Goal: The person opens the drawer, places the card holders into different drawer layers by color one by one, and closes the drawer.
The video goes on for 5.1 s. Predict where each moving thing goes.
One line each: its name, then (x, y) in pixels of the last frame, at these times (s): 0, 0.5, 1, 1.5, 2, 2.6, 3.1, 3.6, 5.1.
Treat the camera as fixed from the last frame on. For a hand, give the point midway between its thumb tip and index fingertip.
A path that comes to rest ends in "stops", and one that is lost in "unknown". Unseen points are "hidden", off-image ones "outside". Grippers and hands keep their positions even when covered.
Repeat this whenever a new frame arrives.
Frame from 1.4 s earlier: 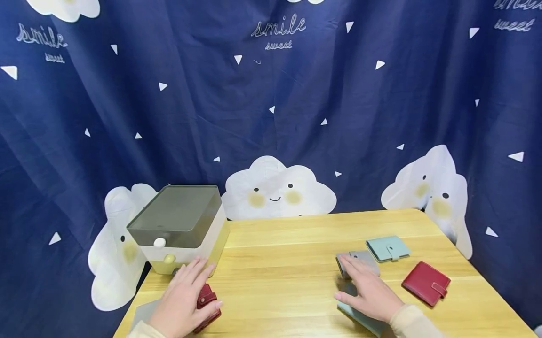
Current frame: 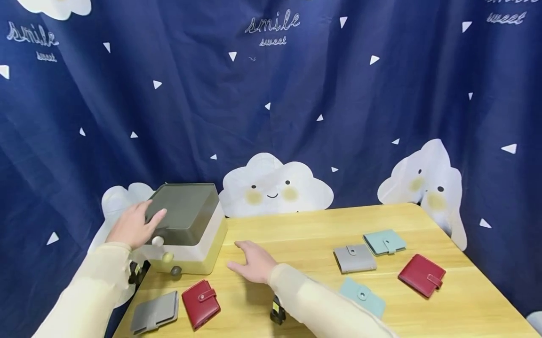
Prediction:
three-tier drawer box: (182, 226) (182, 226) (182, 224) (183, 224) (191, 224) (217, 224) (242, 224) (259, 225) (265, 228)
dark gray drawer with white knob: (164, 237) (164, 237) (167, 234) (171, 235) (183, 234) (212, 232) (240, 233) (259, 234) (264, 237)
left hand: (154, 205) (153, 201) (152, 204) (152, 205) (162, 204) (195, 202) (226, 203) (245, 204) (237, 212)
right hand: (229, 253) (191, 234) (185, 238) (190, 239) (203, 237) unknown

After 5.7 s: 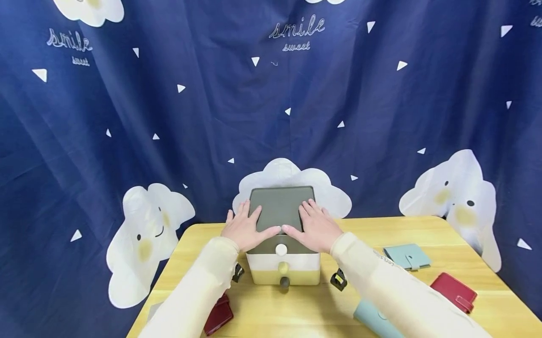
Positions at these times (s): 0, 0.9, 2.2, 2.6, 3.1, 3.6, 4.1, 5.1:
three-tier drawer box: (283, 235) (291, 223) hidden (291, 220) stops
dark gray drawer with white knob: (282, 244) (291, 229) hidden (290, 225) stops
left hand: (266, 217) (278, 203) unknown

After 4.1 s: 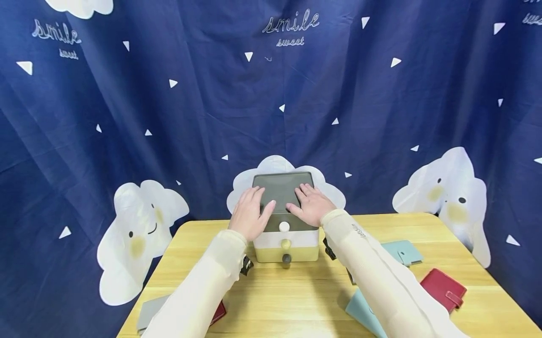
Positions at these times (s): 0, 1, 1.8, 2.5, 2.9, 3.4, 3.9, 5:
left hand: (267, 195) (277, 218) (275, 229) (280, 230) (284, 229) (286, 228) (286, 228) (284, 239)

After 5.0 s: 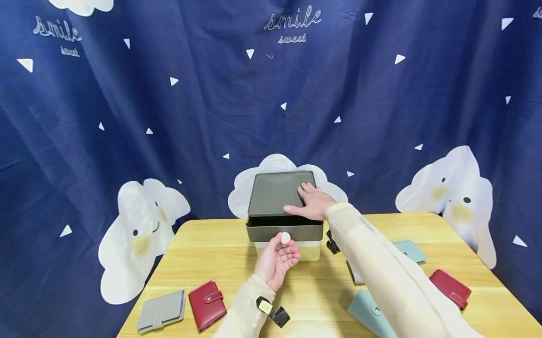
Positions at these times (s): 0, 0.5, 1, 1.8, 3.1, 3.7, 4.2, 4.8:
dark gray drawer with white knob: (285, 228) (284, 234) (284, 237) (284, 240) (285, 248) stops
left hand: (285, 239) (285, 248) (284, 255) (285, 262) (287, 281) (272, 282) (253, 280) (225, 285)

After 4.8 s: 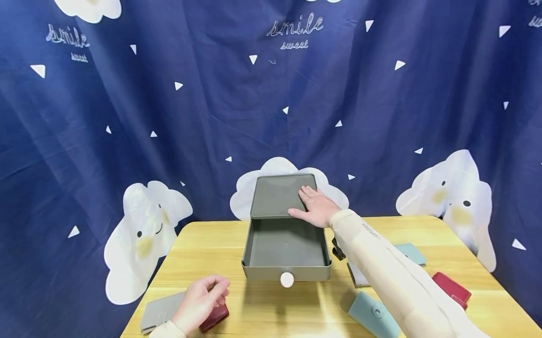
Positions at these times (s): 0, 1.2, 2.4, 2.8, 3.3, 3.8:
red card holder with snap strap: (214, 314) (214, 314) (211, 307) (218, 301) (222, 298) (222, 298)
left hand: (228, 285) (209, 291) (212, 303) (220, 299) (226, 292) (221, 290)

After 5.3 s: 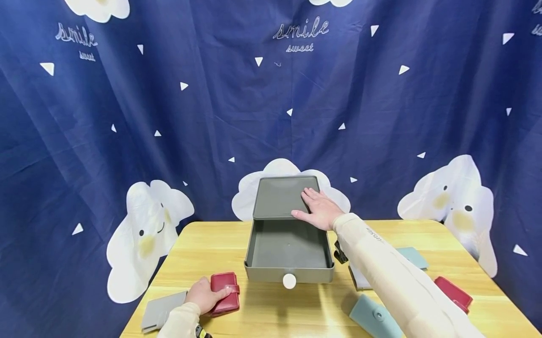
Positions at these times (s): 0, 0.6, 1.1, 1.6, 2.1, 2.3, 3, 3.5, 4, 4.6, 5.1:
red card holder with snap strap: (224, 293) (224, 291) (226, 290) (227, 290) (227, 288) (226, 286) (223, 271) (216, 251) (221, 234) (245, 229) (265, 230)
left hand: (220, 292) (219, 292) (220, 288) (220, 288) (219, 285) (218, 283) (215, 268) (207, 249) (210, 231) (236, 225) (258, 223)

